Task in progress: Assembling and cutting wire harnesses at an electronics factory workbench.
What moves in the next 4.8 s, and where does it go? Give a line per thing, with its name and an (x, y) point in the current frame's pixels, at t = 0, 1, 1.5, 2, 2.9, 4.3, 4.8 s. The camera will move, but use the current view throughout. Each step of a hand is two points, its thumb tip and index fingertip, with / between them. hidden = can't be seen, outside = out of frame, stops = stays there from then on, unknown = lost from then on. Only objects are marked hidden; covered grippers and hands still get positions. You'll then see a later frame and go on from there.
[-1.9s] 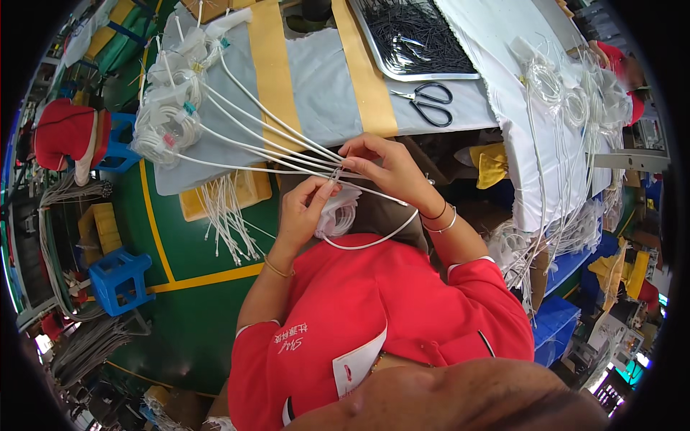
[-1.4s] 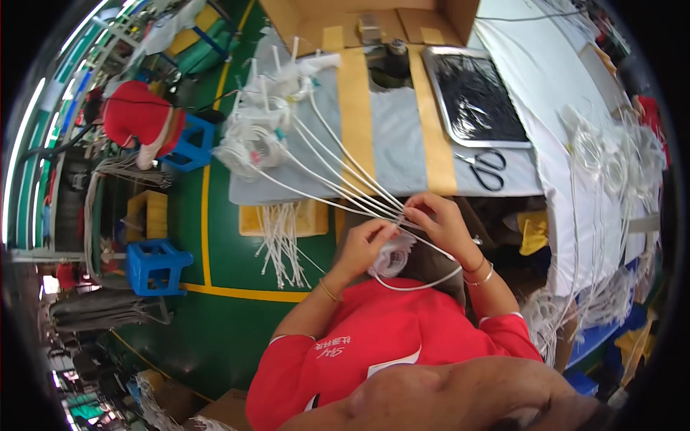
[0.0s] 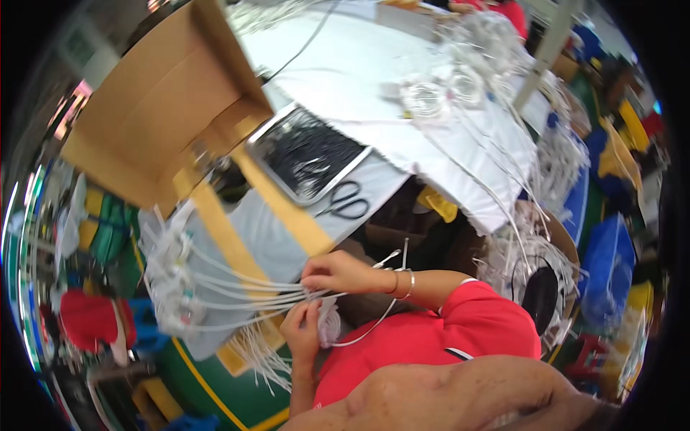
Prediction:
bagged white cable coil with red tag: (329, 321) (249, 243) (241, 231) (239, 224) (237, 223) (237, 233) (239, 227)
left hand: (312, 306)/(315, 305) (211, 197)/(221, 197) (211, 180)/(220, 183) (213, 171)/(222, 175) (214, 169)/(223, 174) (211, 182)/(219, 187) (214, 174)/(222, 180)
right hand: (307, 284)/(308, 282) (324, 232)/(322, 230) (320, 235)/(318, 232) stops

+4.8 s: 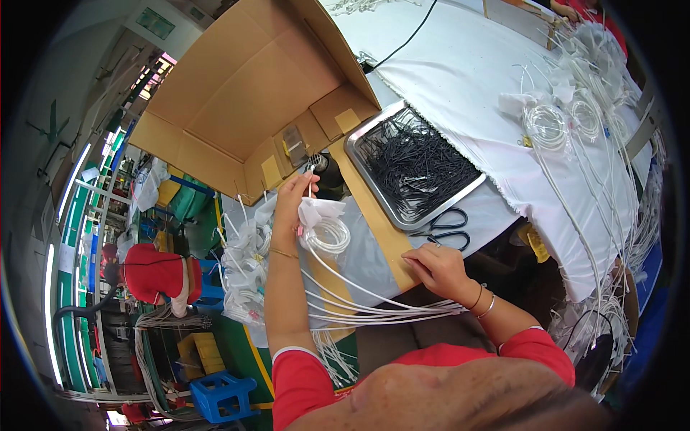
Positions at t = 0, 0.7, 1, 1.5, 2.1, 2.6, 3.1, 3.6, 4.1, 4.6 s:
bagged white cable coil with red tag: (328, 233) (328, 236) (334, 243) (243, 346) (255, 301) (254, 305) (254, 304) (257, 303) (249, 307) (243, 305)
left hand: (307, 173)/(315, 180) (305, 180)/(313, 186) (291, 203)/(304, 205) (206, 331)/(195, 321) (232, 275)/(227, 271) (238, 291)/(232, 287) (245, 294)/(239, 290) (247, 294)/(243, 291) (221, 291)/(220, 287) (203, 295)/(203, 288)
right hand: (410, 262)/(411, 258) (412, 261)/(412, 258) (414, 257)/(410, 255) (415, 250)/(414, 247) (415, 250)/(414, 247) (339, 265)/(338, 261) (239, 265)/(243, 264) (240, 262)/(247, 262) (299, 270)/(292, 265) (413, 328)/(409, 299)

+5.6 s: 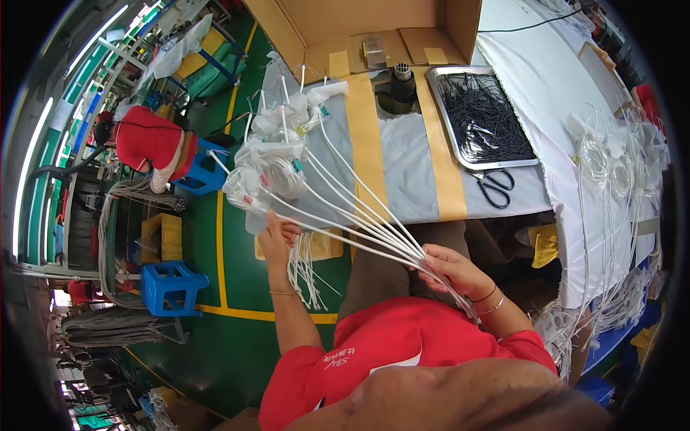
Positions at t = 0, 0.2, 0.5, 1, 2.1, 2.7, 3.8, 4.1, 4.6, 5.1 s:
bunch of bagged white cable coils: (280, 149) (274, 148) (277, 146) (220, 175) (265, 212) (300, 248) stops
left hand: (268, 213)/(288, 219) (304, 193)/(326, 194) (313, 136)/(332, 136) (207, 201)/(211, 178) (289, 255)/(286, 253) (346, 269)/(349, 264) (420, 250)/(428, 252) (416, 250)/(424, 252) (415, 247)/(422, 251) (409, 244)/(416, 248)
right hand: (426, 258)/(418, 270) (415, 264)/(409, 278) (420, 261)/(411, 276) (393, 274)/(388, 276) (337, 290)/(331, 282) (370, 314)/(340, 289) unknown

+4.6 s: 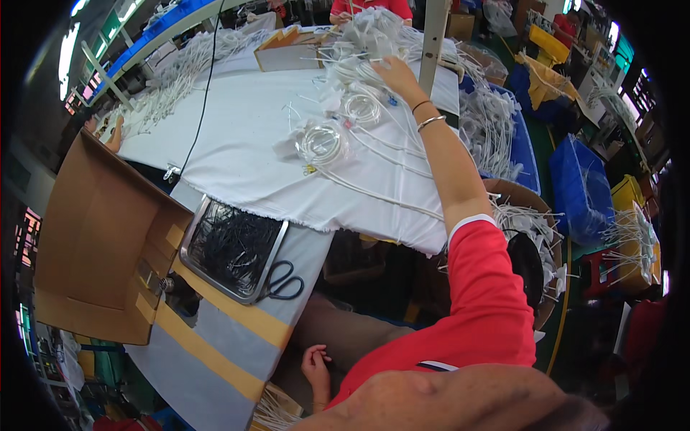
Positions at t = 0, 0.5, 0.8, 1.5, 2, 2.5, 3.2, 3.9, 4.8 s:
bagged white cable coil with yellow tag: (320, 143) (320, 143) (320, 143) (320, 143) (301, 181) (295, 189) (332, 377) (336, 380) (340, 380)
bagged white cable coil: (361, 71) (363, 76) (323, 155) stops
left hand: (316, 351)/(323, 347) (314, 352)/(320, 348) (313, 350)/(320, 347) (316, 351)/(322, 348) (319, 352)/(325, 348) (326, 362)/(329, 356) (342, 390)/(339, 386) (332, 378)/(329, 376) (333, 377)/(328, 375)
right hand: (372, 65)/(385, 60) (375, 99)/(386, 97) (356, 115)/(361, 112) (331, 149)/(340, 143) (316, 213)/(304, 190) (332, 183)/(322, 167) (338, 360)/(336, 358) (346, 379)/(332, 371) (344, 369)/(339, 362)

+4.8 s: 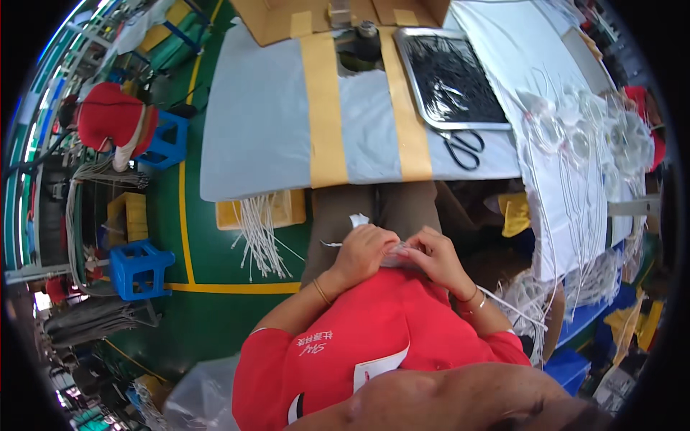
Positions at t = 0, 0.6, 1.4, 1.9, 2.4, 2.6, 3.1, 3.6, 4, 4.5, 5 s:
right hand: (405, 252)/(409, 242) (402, 247)/(406, 240) (404, 224)/(401, 226) (394, 218)/(394, 200) (388, 222)/(386, 200) (390, 230)/(386, 209) (397, 242)/(398, 226) (400, 238)/(400, 229) (409, 231)/(400, 228) (405, 231)/(398, 223) (403, 233)/(403, 227)

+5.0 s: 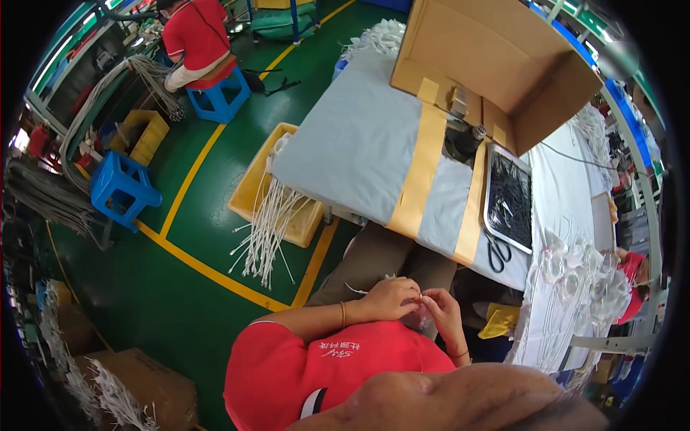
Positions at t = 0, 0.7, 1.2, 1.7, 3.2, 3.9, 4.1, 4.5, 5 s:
bagged white cable coil with yellow tag: (417, 312) (418, 312) (419, 314) (416, 313) (390, 273) (329, 241) (363, 262) (353, 273) (353, 271)
left hand: (415, 308)/(415, 302) (412, 302)/(413, 297) (411, 304)/(413, 298) (413, 302)/(413, 297) (377, 254)/(397, 238) (304, 194)/(323, 189) (363, 241)/(372, 236) (414, 290)/(404, 290) (415, 289)/(401, 288)
right hand: (424, 299)/(424, 295) (430, 296)/(437, 293) (423, 301)/(430, 299) (422, 304)/(429, 292) (402, 291)/(411, 275) (411, 324)/(408, 313) (418, 317)/(415, 310) (434, 266)/(425, 271) (441, 262)/(432, 271)

